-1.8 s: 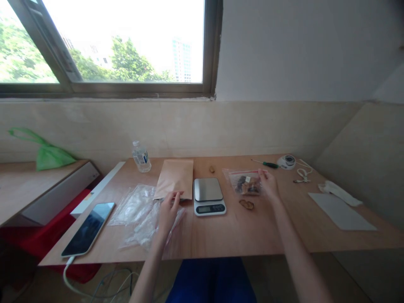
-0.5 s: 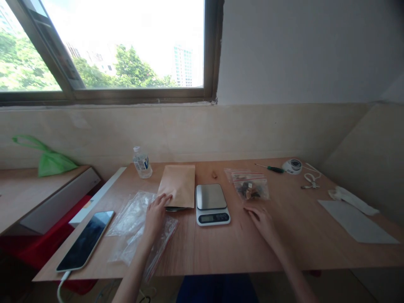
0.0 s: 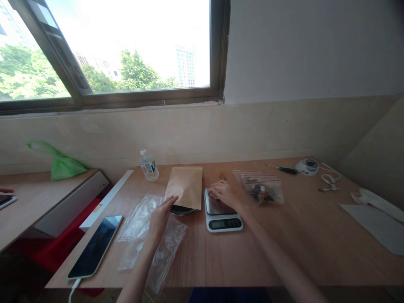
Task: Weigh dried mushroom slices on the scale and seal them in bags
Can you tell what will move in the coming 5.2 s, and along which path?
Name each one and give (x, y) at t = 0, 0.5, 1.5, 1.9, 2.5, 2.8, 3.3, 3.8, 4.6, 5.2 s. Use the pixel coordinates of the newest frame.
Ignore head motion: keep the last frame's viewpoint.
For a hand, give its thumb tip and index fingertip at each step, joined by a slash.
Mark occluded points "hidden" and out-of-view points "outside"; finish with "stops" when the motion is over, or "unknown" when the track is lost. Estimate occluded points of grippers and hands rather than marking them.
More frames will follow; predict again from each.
pale mushroom slice: hidden hidden hidden hidden (219, 188) (216, 205) stops
left hand: (171, 204)/(177, 196) (170, 187)/(174, 182) (181, 188)/(180, 185) (180, 190)/(181, 186) (178, 188)/(177, 185) (178, 187)/(178, 185) (181, 190)/(180, 187) (179, 193)/(179, 190) stops
right hand: (213, 186)/(210, 188) (225, 176)/(221, 175) unknown

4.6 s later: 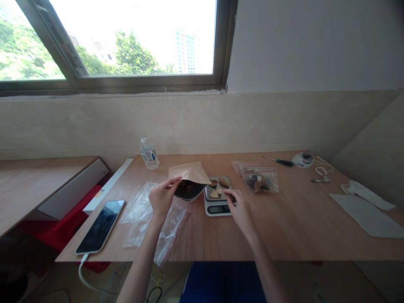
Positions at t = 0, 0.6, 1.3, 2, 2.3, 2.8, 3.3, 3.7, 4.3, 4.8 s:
long dark mushroom slice: hidden hidden (222, 188) (229, 193) stops
tan mushroom slices: hidden hidden hidden hidden hidden (197, 205) (212, 197) (219, 190) stops
left hand: (178, 181)/(178, 179) (179, 182)/(179, 179) (181, 182)/(180, 179) (176, 189)/(177, 185) (176, 188)/(177, 184) (173, 183)/(172, 180) (170, 182)/(170, 178) stops
right hand: (229, 196)/(222, 192) (228, 192)/(222, 191) (222, 192)/(215, 191) (184, 193)/(182, 185) (187, 197)/(182, 191) (208, 220)/(199, 218) (216, 200)/(210, 197) (222, 197)/(216, 193) (243, 205)/(236, 201) (242, 206)/(235, 203)

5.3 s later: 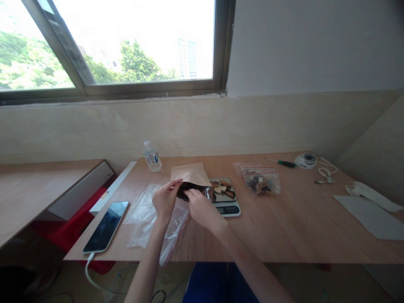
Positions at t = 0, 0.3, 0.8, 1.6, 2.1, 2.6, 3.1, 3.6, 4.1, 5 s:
long dark mushroom slice: (230, 194) (230, 194) (230, 194) (230, 194) (230, 194) (231, 193) (252, 205) (259, 206) stops
left hand: (180, 182)/(180, 180) (183, 185)/(183, 181) (183, 186)/(183, 182) (181, 183)/(180, 179) (178, 181)/(176, 178) (176, 181)/(174, 178) (176, 181)/(175, 178) (174, 182)/(173, 179) (172, 188)/(172, 184) (177, 219)/(178, 211)
right hand: (191, 200)/(182, 192) (191, 188)/(186, 182) (191, 187)/(184, 181) (190, 198)/(186, 194) (247, 199)/(243, 197) (230, 194)/(232, 192) (250, 201)/(253, 192) (224, 191)/(231, 182) (240, 196)/(240, 188) (240, 187)/(237, 187)

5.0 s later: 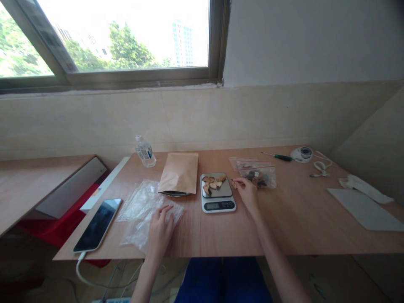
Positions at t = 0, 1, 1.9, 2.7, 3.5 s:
empty clear zip bag: (166, 223) (165, 223) (181, 218) (190, 222) (187, 225)
left hand: (171, 215)/(173, 207) (172, 230)/(173, 231) (178, 228)/(177, 217) (177, 212)/(178, 201) (159, 175)/(162, 171)
right hand: (235, 181)/(232, 181) (245, 204)/(241, 196) (225, 216)/(219, 211) (237, 191)/(231, 186) (223, 188)/(221, 185)

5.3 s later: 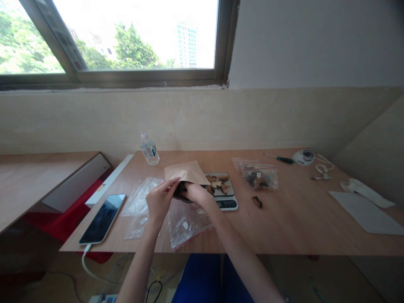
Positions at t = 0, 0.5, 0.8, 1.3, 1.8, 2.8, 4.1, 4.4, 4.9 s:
brown kraft paper pouch: (186, 176) (186, 175) (186, 175) (184, 176) (185, 176) (186, 176) (178, 175) stops
small dark mushroom piece: hidden hidden hidden (192, 193) (226, 188) stops
left hand: (177, 183)/(178, 178) (178, 184)/(180, 179) (178, 184)/(179, 179) (176, 182)/(176, 177) (175, 182)/(176, 178) (175, 182)/(176, 179) (161, 189)/(163, 184) (156, 189)/(161, 183) (194, 237)/(196, 225)

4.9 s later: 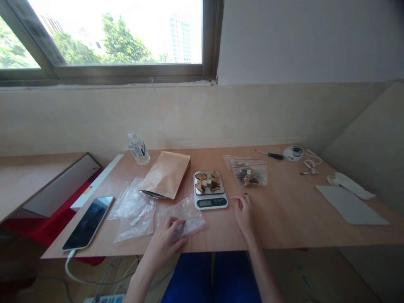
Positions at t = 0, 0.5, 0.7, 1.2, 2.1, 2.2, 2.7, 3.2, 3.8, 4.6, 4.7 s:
empty clear zip bag: (182, 219) (183, 217) (190, 206) (174, 203) (180, 206) (181, 205) (184, 205) (180, 205) (175, 204) (173, 205) (172, 205)
broad dark-rimmed mushroom slice: (201, 176) (201, 176) (201, 176) (201, 176) (201, 176) (201, 176) (201, 176) (201, 176) (201, 174) (244, 213) (244, 212)
left hand: (185, 236)/(187, 224) (179, 228)/(181, 224) (189, 229)/(191, 221) (168, 207)/(168, 205) (179, 197)/(182, 191) (182, 196)/(183, 190) (186, 195)/(188, 189) (183, 196)/(185, 190) (176, 197)/(179, 191) (172, 199)/(175, 193) (171, 199)/(174, 193)
right hand: (238, 201)/(232, 199) (215, 211)/(212, 205) (191, 217)/(194, 206) (212, 210)/(207, 201) (216, 187)/(216, 178) (217, 184)/(217, 180) (218, 183)/(216, 177) (227, 185)/(228, 181) (196, 174)/(199, 174) (244, 203)/(243, 198) (247, 199)/(245, 194)

